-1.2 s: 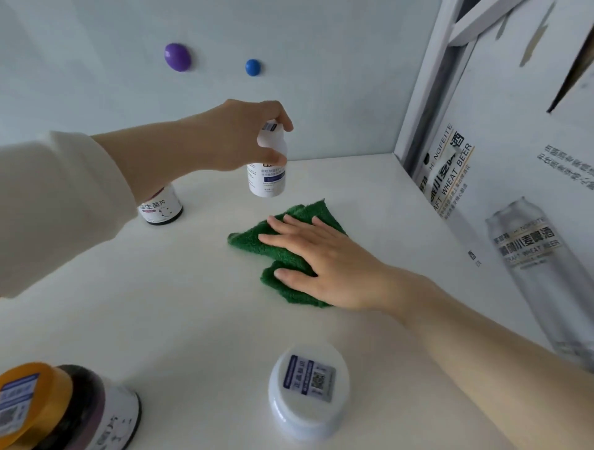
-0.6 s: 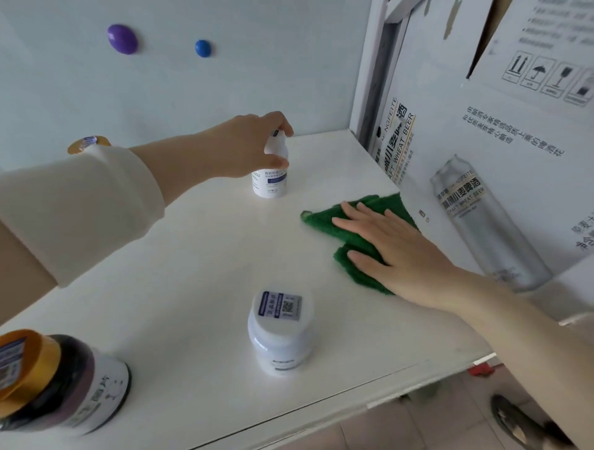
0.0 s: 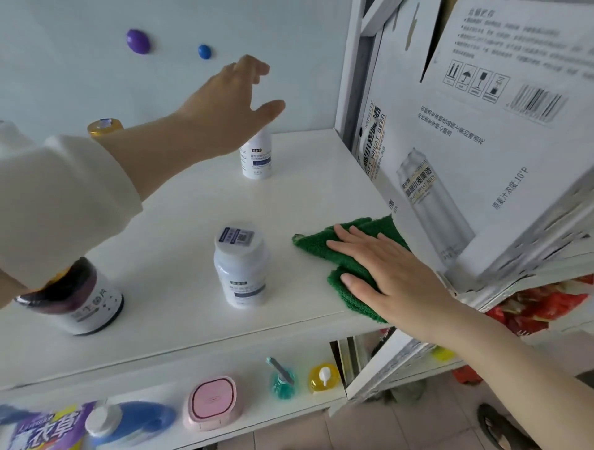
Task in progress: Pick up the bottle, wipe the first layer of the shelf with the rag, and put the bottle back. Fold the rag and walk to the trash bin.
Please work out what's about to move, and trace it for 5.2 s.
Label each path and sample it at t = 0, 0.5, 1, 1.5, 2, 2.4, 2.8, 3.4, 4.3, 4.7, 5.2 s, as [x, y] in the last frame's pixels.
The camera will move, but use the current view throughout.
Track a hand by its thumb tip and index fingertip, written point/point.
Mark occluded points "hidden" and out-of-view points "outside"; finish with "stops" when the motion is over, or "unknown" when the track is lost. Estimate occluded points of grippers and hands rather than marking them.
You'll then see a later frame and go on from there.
green rag: [355, 263] [379, 285] [382, 280] outside outside outside outside hidden outside outside outside
left hand: [280, 96]/[263, 64] [341, 205]/[333, 167] [347, 299]/[348, 258] [359, 446]/[364, 447] outside outside outside unknown
right hand: [345, 274]/[317, 234] [368, 306]/[334, 252] [383, 328]/[372, 286] [450, 429]/[405, 379] outside outside outside unknown

